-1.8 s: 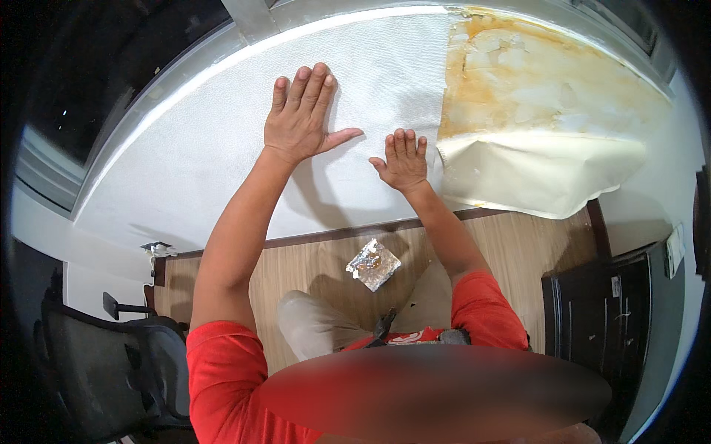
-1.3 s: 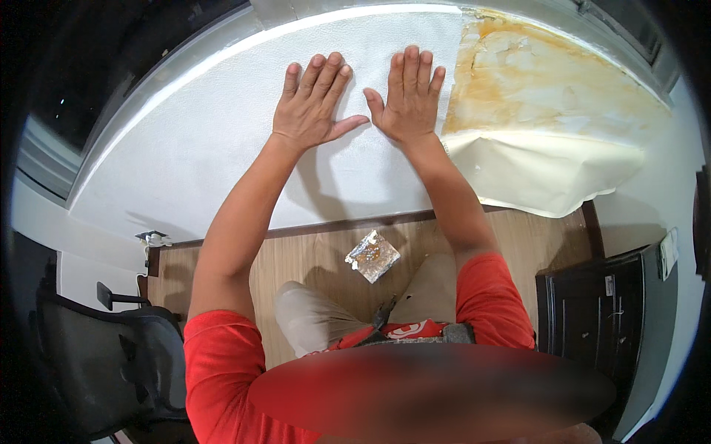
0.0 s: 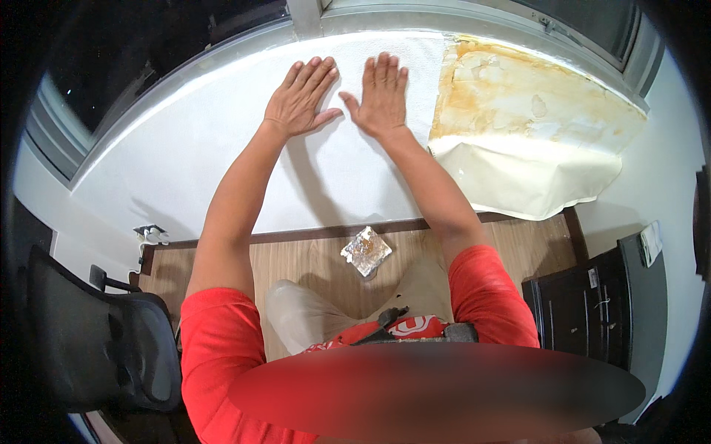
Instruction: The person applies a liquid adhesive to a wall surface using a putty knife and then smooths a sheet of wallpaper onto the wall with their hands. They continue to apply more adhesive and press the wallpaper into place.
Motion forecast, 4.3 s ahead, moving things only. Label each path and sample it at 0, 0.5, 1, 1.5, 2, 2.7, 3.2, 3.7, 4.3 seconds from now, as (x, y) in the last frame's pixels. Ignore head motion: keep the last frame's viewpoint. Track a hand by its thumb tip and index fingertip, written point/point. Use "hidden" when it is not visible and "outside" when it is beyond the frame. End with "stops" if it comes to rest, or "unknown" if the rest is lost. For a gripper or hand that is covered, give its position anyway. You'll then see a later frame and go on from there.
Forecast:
white textured wallpaper sheet: (317, 155) (327, 147) (319, 144) (320, 149) (325, 145) (315, 156) (320, 159) (292, 147) (292, 147)
left hand: (339, 112)/(334, 68) (337, 113)/(333, 69) (323, 117)/(317, 69) (322, 118)/(312, 68) (349, 127)/(345, 80) (325, 141)/(318, 95) (324, 140)/(314, 93) (285, 235)/(255, 221) (284, 259)/(264, 254)
right hand: (343, 93)/(375, 56) (343, 99)/(371, 61) (363, 90)/(400, 53) (373, 90)/(414, 54) (354, 109)/(379, 73) (358, 140)/(376, 106) (370, 129)/(394, 95) (444, 238)/(446, 226) (443, 248)/(443, 246)

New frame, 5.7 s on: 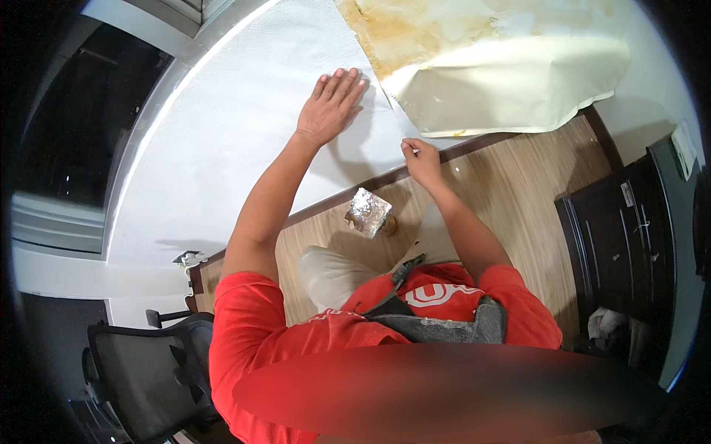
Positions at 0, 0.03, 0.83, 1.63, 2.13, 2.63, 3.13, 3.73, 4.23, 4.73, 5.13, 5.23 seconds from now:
white textured wallpaper sheet: (261, 122) (260, 122) (277, 130) (278, 126) (276, 127) (280, 129) (289, 137) (295, 136) (283, 129) (279, 131) (268, 136) (263, 141)
left hand: (357, 108)/(361, 81) (355, 108)/(361, 81) (313, 64)/(283, 30) (310, 26)/outside (306, 24)/outside (306, 23)/outside (346, 89)/(340, 40) (351, 86)/(342, 40) (335, 69)/(326, 26) (326, 60)/(324, 26) (306, 77)/(309, 43) (306, 76)/(309, 44)
right hand: (402, 144)/(403, 142) (402, 144)/(403, 142) (394, 135)/(398, 129) (400, 149)/(404, 141) (405, 149)/(409, 139) (405, 147)/(409, 136) (412, 149)/(417, 139) (387, 140)/(393, 127) (346, 97)/(371, 87) (333, 83)/(374, 80) (316, 49)/(359, 55) (306, 55)/(351, 53)

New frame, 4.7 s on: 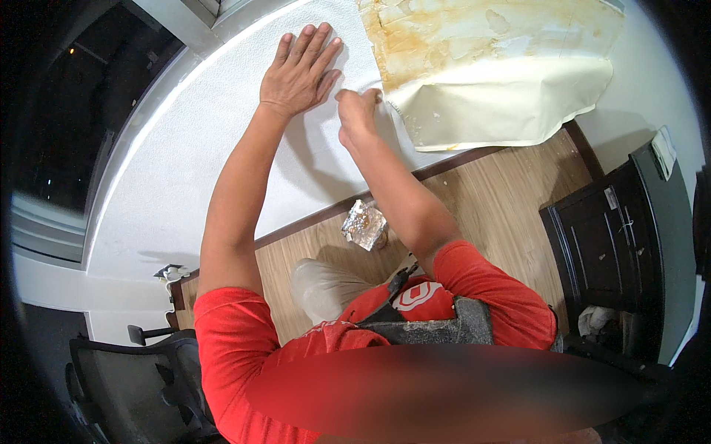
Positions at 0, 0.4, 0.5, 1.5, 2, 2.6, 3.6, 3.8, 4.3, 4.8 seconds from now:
white textured wallpaper sheet: (289, 139) (275, 143) (270, 148) (270, 145) (270, 150) (258, 143) (266, 141) (269, 138) (269, 142) (263, 143)
left hand: (336, 72)/(339, 37) (314, 87)/(321, 52) (314, 87)/(321, 53) (312, 86)/(317, 47) (305, 71)/(310, 39) (243, 44)/(226, 29) (257, 33)/(251, 23) (260, 32)/(253, 20) (258, 38)/(247, 22) (252, 54)/(241, 39)
right hand: (340, 96)/(377, 96) (329, 59)/(366, 70) (320, 64)/(359, 66) (321, 69)/(367, 85) (317, 116)/(353, 85) outside outside outside outside outside

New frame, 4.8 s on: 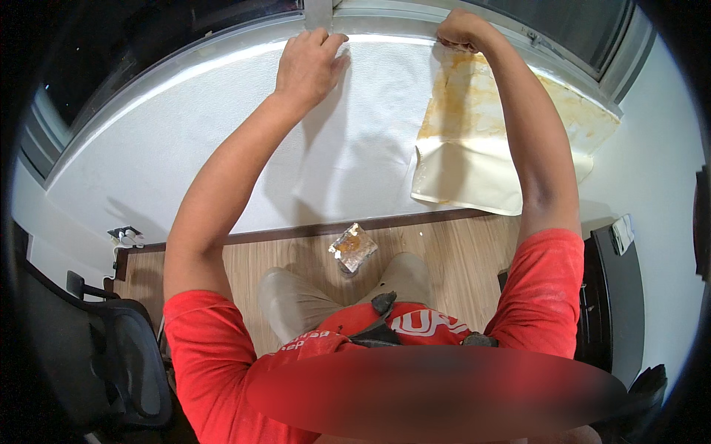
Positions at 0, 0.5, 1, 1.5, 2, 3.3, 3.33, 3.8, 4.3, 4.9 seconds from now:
white textured wallpaper sheet: (306, 139) (305, 142) (303, 146) (308, 139) (301, 133) (312, 129) (312, 129) (312, 134) (314, 130) (324, 130)
left hand: (343, 58)/(342, 40) (338, 67)/(336, 52) (334, 76)/(332, 63) (341, 56)/(335, 42) (325, 46)/(328, 30) (341, 48)/(341, 33) (341, 48)/(341, 33) (351, 46)/(347, 29) (370, 42)/(366, 26) (398, 55)/(396, 38)
right hand: (451, 38)/(454, 41) (446, 36)/(448, 39) (444, 32)/(444, 38) (451, 76)/(458, 84) (451, 91)/(457, 97) (479, 33)/(456, 31) (478, 32)/(455, 30) (470, 25)/(454, 23) (468, 25)/(459, 23) (473, 53)/(473, 42)

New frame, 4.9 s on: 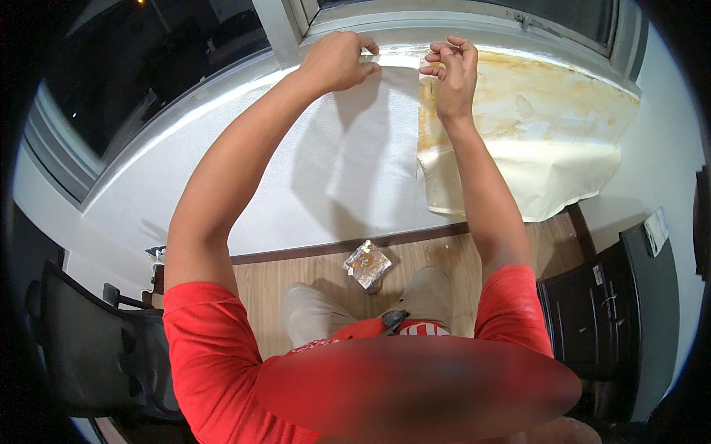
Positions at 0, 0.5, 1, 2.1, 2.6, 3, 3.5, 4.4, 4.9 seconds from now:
white textured wallpaper sheet: (311, 155) (312, 162) (313, 156) (307, 170) (302, 180) (304, 177) (303, 173) (304, 209) (298, 181)
left hand: (374, 69)/(370, 51) (385, 68)/(359, 79) (366, 64)/(349, 63) (347, 104)/(344, 115) (328, 129)/(332, 136) (325, 131)/(333, 134) (330, 131)/(336, 134) (312, 138)/(320, 142) (296, 144)/(300, 146)
right hand: (445, 50)/(447, 38) (443, 91)/(455, 78) (419, 59)/(435, 37) (383, 140)/(413, 125) (368, 169)/(383, 168) (365, 172)/(378, 169) (394, 180)/(422, 162) (396, 253)/(392, 237) (382, 268)/(385, 267)

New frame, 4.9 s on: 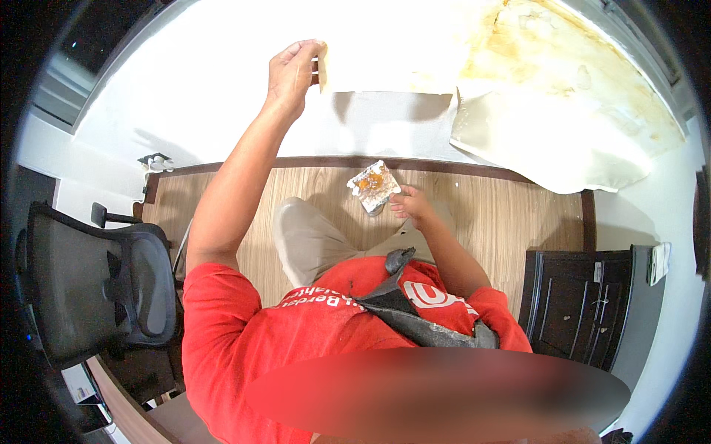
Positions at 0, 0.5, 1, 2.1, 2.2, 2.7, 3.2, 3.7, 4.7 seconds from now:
white textured wallpaper sheet: (317, 83) (318, 83) (318, 84) (308, 87) stops
square glue-stained putty knife: (373, 185) (375, 186) (379, 187) (375, 189) (376, 190) (376, 186) (372, 186) (386, 157) (446, 150)
bottle of amber adhesive: (377, 210) (377, 210) hidden hidden hidden hidden (362, 205) (375, 197) (372, 155)
left hand: (322, 42)/(325, 45) (300, 47)/(304, 49) (285, 53)/(289, 54) (291, 59)/(296, 59) (292, 58)/(298, 59) (290, 83)/(294, 77) (377, 214)/(364, 183) (391, 211)/(376, 186) (362, 177)/(360, 122)
right hand: (389, 194)/(391, 192) (391, 194)/(391, 194) (395, 189)/(392, 191) (399, 200)/(410, 188) (399, 201)/(411, 187) (399, 197)/(401, 184) (397, 199)/(392, 192) (413, 171)/(413, 167) (457, 166)/(460, 157)

